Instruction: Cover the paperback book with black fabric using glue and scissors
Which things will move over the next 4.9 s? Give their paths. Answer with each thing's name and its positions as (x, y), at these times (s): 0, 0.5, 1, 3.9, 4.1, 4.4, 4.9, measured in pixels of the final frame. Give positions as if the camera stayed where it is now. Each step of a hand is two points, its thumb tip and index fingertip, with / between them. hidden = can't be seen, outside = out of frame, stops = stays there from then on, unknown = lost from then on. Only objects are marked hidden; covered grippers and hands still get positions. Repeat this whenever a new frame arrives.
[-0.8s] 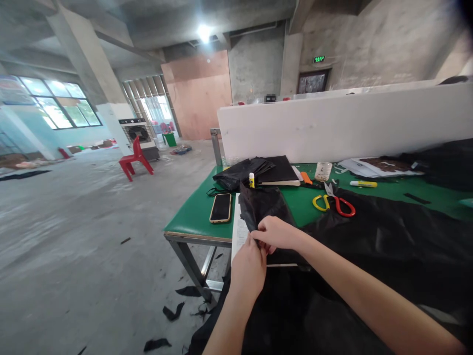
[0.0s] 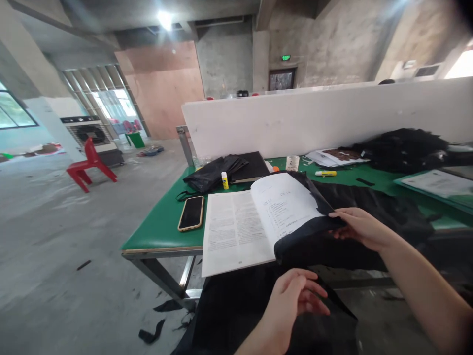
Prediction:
black fabric book cover: (312, 240) (314, 243) (310, 246) hidden (298, 257) stops
yellow and white glue stick: (225, 180) (225, 180) (225, 180) (309, 192) (351, 220) stops
left hand: (302, 274)/(315, 278) (283, 251)/(295, 254) (329, 258)/(334, 258) unknown
right hand: (326, 217)/(327, 219) (333, 227)/(334, 230) (331, 229)/(342, 236) (299, 189)/(302, 188) (344, 219)/(351, 218) (360, 215)/(354, 215) (356, 215)/(352, 217)

